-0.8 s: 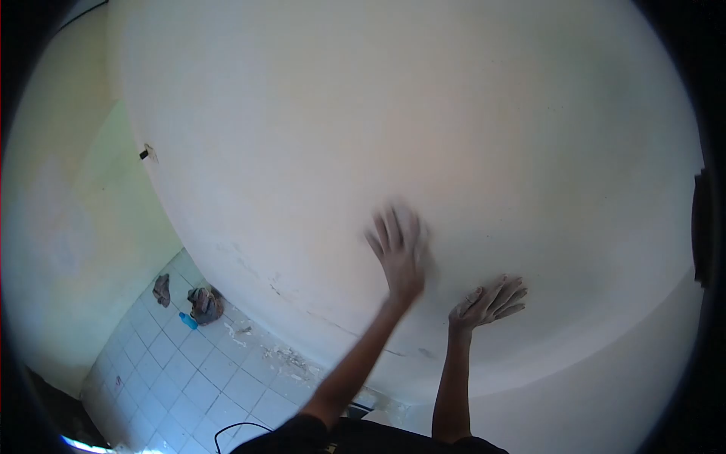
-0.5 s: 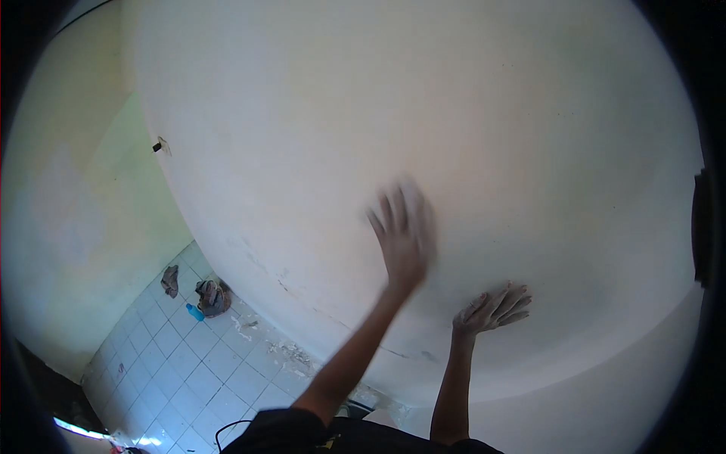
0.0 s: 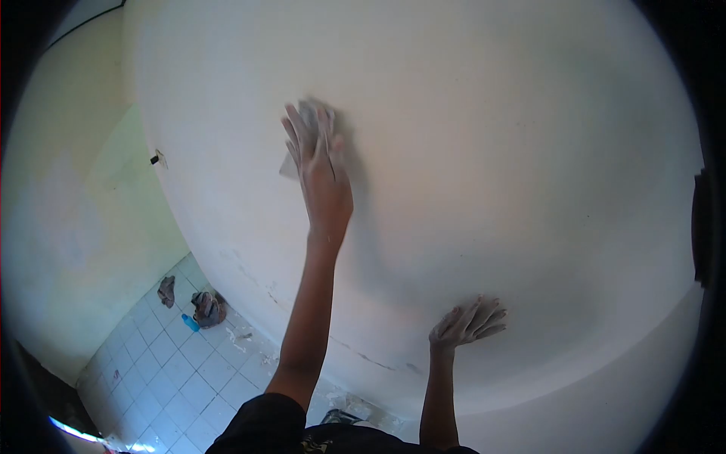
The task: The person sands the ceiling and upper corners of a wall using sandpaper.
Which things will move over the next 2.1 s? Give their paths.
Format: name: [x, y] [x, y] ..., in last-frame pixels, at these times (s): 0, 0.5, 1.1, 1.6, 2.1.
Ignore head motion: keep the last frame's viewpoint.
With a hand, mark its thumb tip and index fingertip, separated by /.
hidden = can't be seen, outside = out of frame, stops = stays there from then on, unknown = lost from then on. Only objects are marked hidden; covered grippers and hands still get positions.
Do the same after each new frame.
gray sandpaper sheet: [309, 140] [338, 157] [375, 204] [385, 211] [360, 225]
left hand: [346, 155]/[330, 122] [378, 165]/[352, 133] [410, 220]/[390, 187] [420, 224]/[395, 190] [388, 238]/[368, 212]
right hand: [458, 310]/[481, 296] [455, 311]/[478, 296] [456, 315]/[469, 300] [456, 323]/[461, 305] [450, 322]/[457, 303]

